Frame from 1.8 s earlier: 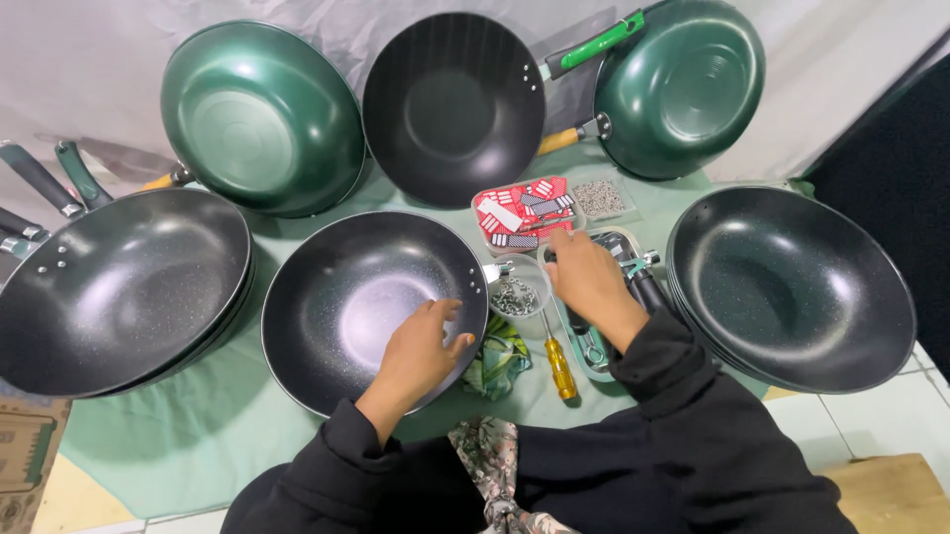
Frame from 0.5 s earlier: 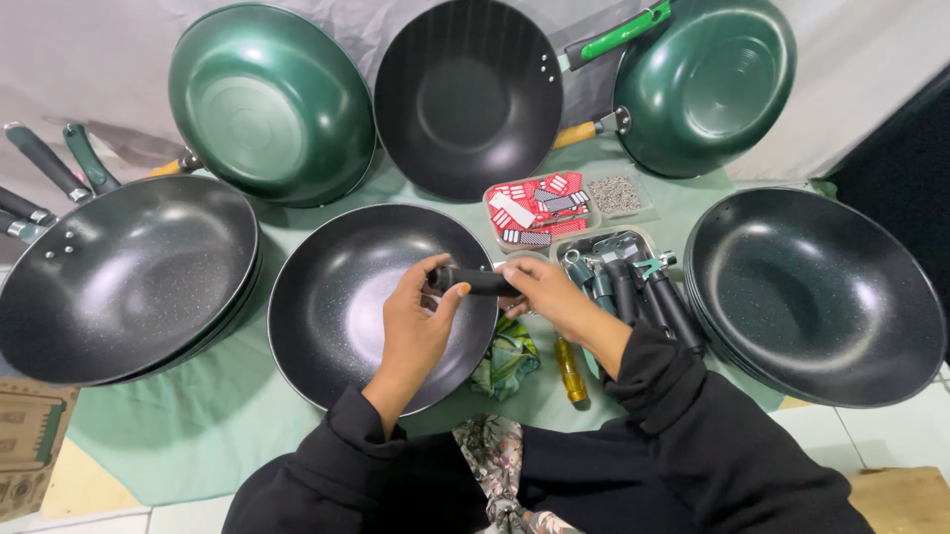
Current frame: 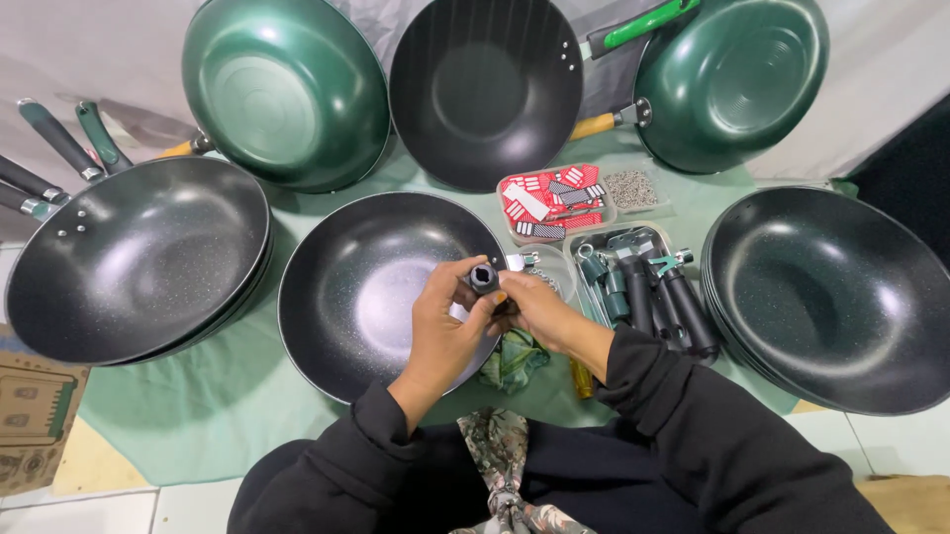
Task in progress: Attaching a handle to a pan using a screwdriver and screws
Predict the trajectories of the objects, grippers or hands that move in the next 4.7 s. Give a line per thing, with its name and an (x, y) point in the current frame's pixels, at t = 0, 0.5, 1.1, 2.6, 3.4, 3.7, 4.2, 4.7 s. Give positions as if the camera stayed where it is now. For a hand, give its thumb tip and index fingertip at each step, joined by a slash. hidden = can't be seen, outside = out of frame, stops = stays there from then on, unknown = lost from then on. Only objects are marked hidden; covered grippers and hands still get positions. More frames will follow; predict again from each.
black tubular pan handle: (487, 283) (495, 265) (492, 291) (533, 284) (505, 281) (504, 284) (512, 262) (486, 278)
left hand: (498, 292)/(481, 259) (489, 283)/(469, 258) (482, 315)/(478, 297) (534, 345)/(543, 329) (503, 310)/(494, 277) (501, 300)/(496, 275) (496, 288)/(488, 266) (479, 272)/(451, 249)
right hand: (496, 282)/(481, 282) (531, 236)/(532, 220) (475, 309)/(491, 248) (529, 242)/(524, 225) (489, 298)/(508, 228) (486, 303)/(503, 235) (533, 240)/(548, 200) (495, 307)/(491, 265)

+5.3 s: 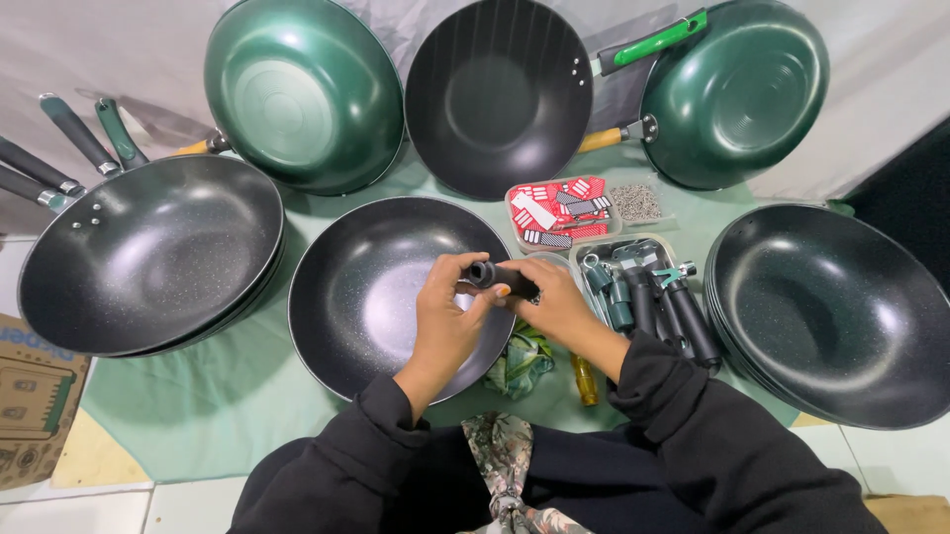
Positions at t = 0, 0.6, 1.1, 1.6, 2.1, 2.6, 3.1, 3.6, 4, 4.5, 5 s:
black tubular pan handle: (503, 279) (573, 241) (579, 246) (592, 256) (587, 259) (593, 253) (570, 264) (568, 282) stops
left hand: (506, 286)/(486, 258) (525, 290)/(510, 262) (541, 291)/(531, 245) (540, 284)/(531, 259) (539, 286)/(528, 266) (533, 298)/(525, 280) stops
right hand: (498, 300)/(497, 264) (566, 255)/(565, 225) (577, 264)/(576, 233) (586, 272)/(585, 241) (584, 271)/(580, 244) (579, 269)/(583, 241) (566, 282)/(559, 251) (581, 293)/(567, 272) (579, 298)/(567, 275) (567, 302)/(556, 280) (575, 298)/(565, 277)

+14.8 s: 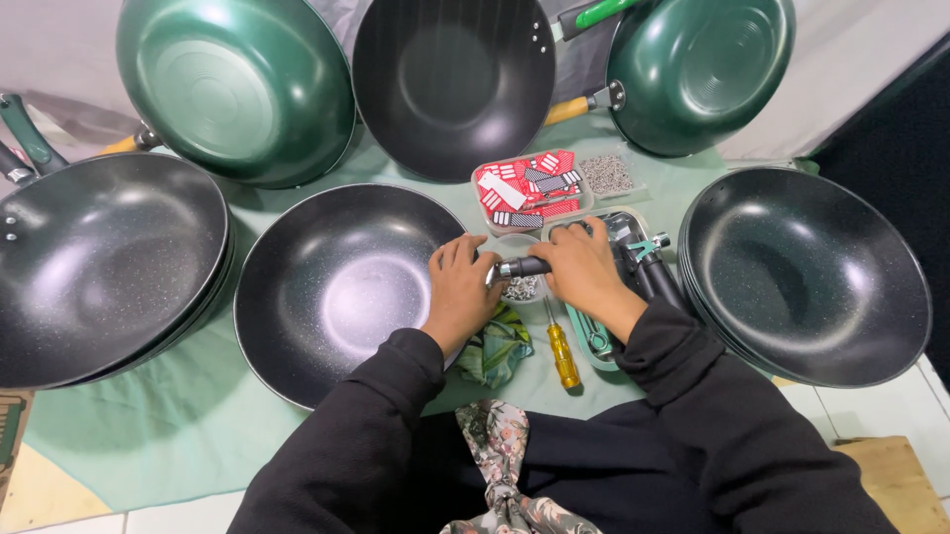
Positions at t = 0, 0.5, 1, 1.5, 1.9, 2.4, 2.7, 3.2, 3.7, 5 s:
black tubular pan handle: (534, 266) (526, 269) (535, 265) (527, 268) (534, 266) (526, 270) (544, 269) (570, 272) stops
left hand: (502, 284)/(494, 264) (503, 286)/(494, 264) (499, 284)/(493, 266) (501, 286)/(494, 265) (501, 283)/(495, 266) (504, 284)/(498, 264) (505, 284)/(497, 261) (536, 293)/(536, 271) (559, 334)/(565, 317) (556, 344)/(560, 326)
right hand: (549, 276)/(536, 255) (539, 282)/(527, 259) (552, 274)/(540, 256) (539, 281)/(526, 259) (548, 277)/(536, 257) (533, 283)/(522, 258) (563, 255)/(554, 230) (644, 263)/(621, 250) (603, 314)/(596, 285) (582, 300)/(580, 296)

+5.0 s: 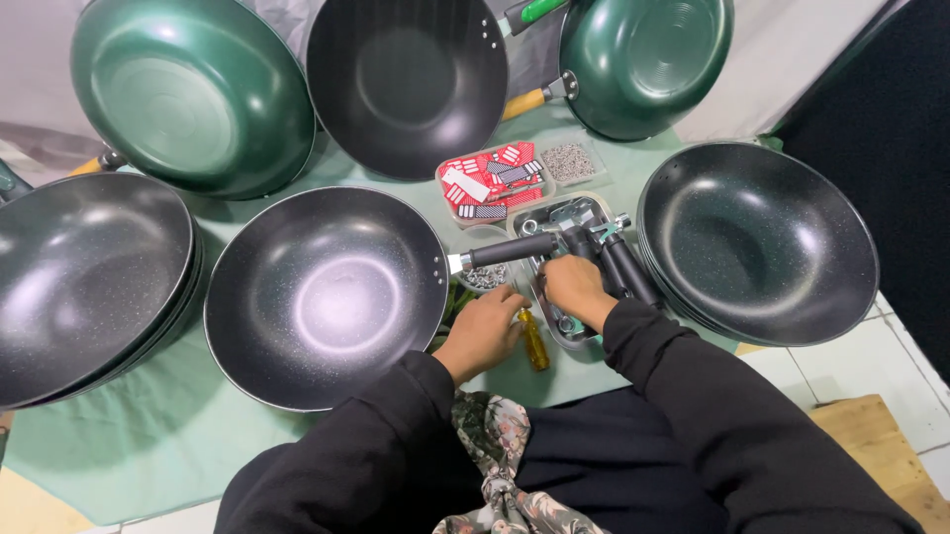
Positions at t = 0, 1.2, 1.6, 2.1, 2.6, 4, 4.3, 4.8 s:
eye bolt with green end cap: hidden (569, 208) (532, 196) (396, 240) (377, 239) (434, 235) (452, 217) (429, 239)
left hand: (522, 327)/(524, 309) (510, 324)/(515, 306) (479, 305)/(479, 283) (418, 269)/(425, 260) (367, 259)/(377, 264) (337, 221)/(342, 205) (355, 233)/(357, 224) (411, 263)/(411, 252)
right hand: (549, 284)/(548, 281) (579, 236)/(583, 205) (544, 240)/(549, 193) (427, 286)/(414, 233) (429, 258)/(437, 195) (474, 235)/(459, 233) (502, 201)/(493, 200) (500, 194)/(489, 193)

